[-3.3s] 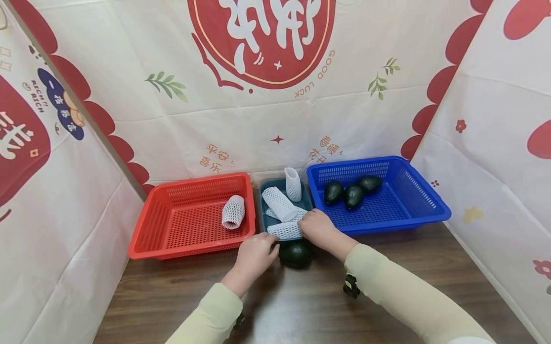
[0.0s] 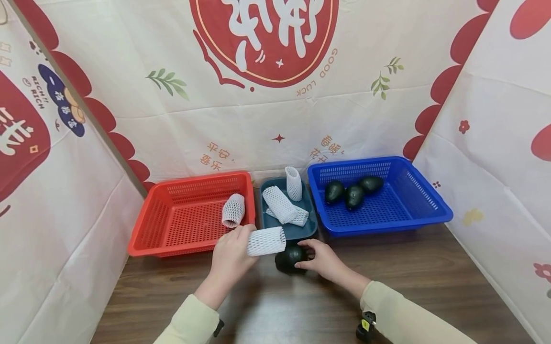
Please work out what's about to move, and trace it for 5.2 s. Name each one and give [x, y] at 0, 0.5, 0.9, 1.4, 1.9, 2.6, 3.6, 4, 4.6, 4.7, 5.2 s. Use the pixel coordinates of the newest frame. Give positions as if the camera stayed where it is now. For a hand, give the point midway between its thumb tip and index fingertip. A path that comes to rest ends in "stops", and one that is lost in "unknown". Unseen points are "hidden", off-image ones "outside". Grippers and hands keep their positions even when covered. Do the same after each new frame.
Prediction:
dark green avocado: [292, 258] [297, 246] [300, 233] [295, 237] [287, 238] [282, 238] [277, 242] [271, 244] [273, 241] [273, 240] [279, 234]
white foam net sleeve: [264, 242] [258, 241] [258, 241] [261, 241] [266, 240] [264, 241] [264, 243] [266, 245] [271, 241] [273, 240] [280, 235]
left hand: [265, 239] [260, 239] [259, 239] [263, 238] [270, 235] [285, 237] [292, 238] [294, 240] [299, 238] [299, 239] [282, 229]
right hand: [305, 254] [310, 245] [317, 232] [310, 236] [299, 237] [298, 236] [296, 242] [295, 245] [291, 238] [291, 238] [299, 232]

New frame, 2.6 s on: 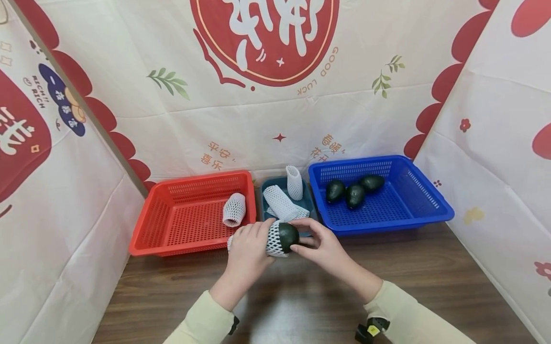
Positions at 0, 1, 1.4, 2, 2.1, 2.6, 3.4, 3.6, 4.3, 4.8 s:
dark green avocado: [283, 237] [278, 241] [272, 243] [274, 240] [275, 239] [280, 234] [283, 229] [285, 228] [287, 228] [273, 225]
white foam net sleeve: [265, 240] [266, 242] [267, 244] [272, 240] [274, 239] [281, 234] [283, 229] [285, 229] [287, 229] [272, 226]
left hand: [286, 236] [293, 237] [296, 239] [300, 237] [300, 238] [283, 228] [277, 219] [282, 224] [281, 228] [268, 223]
right hand: [299, 236] [297, 241] [296, 244] [292, 237] [292, 237] [300, 231] [302, 230] [302, 229] [309, 224] [291, 225]

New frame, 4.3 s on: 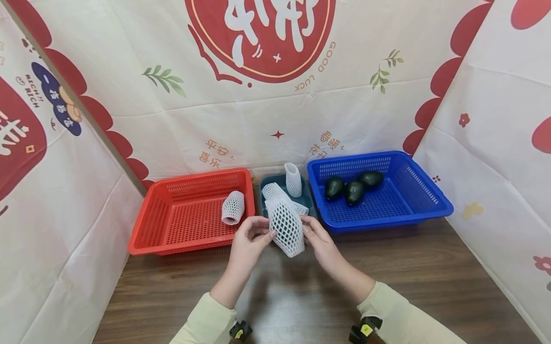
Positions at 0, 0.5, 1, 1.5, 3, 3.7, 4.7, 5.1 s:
dark green avocado: [286, 226] [271, 223] [240, 224] [211, 205] [214, 213] stops
white foam net sleeve: [286, 227] [271, 224] [240, 224] [212, 205] [214, 213] stops
left hand: [280, 226] [266, 221] [246, 219] [222, 204] [220, 208] [212, 200] [260, 198] [307, 209]
right hand: [308, 222] [290, 223] [259, 242] [252, 247] unknown

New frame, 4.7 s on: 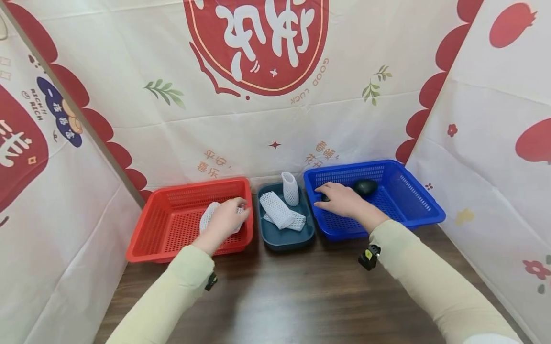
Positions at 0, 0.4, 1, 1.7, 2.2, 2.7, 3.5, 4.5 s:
dark green avocado: hidden hidden [349, 199] [350, 207] [349, 215] [348, 207] [323, 215] [294, 240]
left hand: [258, 206] [304, 216] [342, 229] [341, 232] unknown
right hand: [323, 197] [339, 195] [353, 195] [359, 202] [358, 212] [351, 204] [328, 208] [316, 236]

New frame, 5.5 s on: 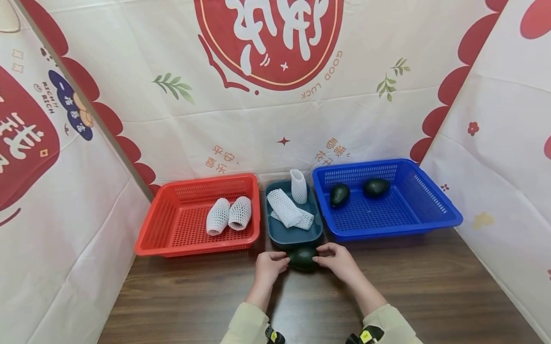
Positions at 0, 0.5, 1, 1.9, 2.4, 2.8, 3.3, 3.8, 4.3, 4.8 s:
white foam net sleeve: [283, 205] [283, 205] [283, 205] [283, 205] [284, 207] [284, 206] [283, 207] [289, 221] [294, 233] [292, 242]
left hand: [297, 257] [295, 256] [293, 255] [297, 243] [294, 241] [292, 242] [292, 241] [288, 237] [292, 236] [294, 240]
right hand: [324, 255] [324, 254] [319, 248] [309, 229] [307, 229] [307, 226] [306, 218] [313, 214] [320, 225] [318, 235]

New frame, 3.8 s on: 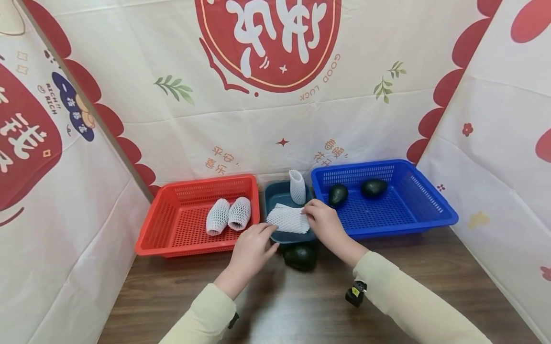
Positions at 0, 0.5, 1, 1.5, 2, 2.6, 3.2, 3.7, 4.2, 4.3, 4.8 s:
dark green avocado: [300, 256] [300, 256] [300, 256] [300, 256] [300, 256] [301, 260] [309, 244] [307, 243] [298, 245] [296, 246] [292, 247]
white foam net sleeve: [288, 221] [293, 232] [292, 241] [276, 232] [268, 236] [264, 239] [262, 240] [266, 246] [274, 248] stops
left hand: [287, 236] [292, 235] [293, 239] [278, 232] [269, 232] [268, 236] [264, 238] [271, 244] [280, 246] [282, 246] [289, 245]
right hand: [312, 214] [319, 224] [317, 233] [320, 243] [317, 252] [314, 258] [325, 244] [323, 243] [311, 245] [308, 245] [303, 246]

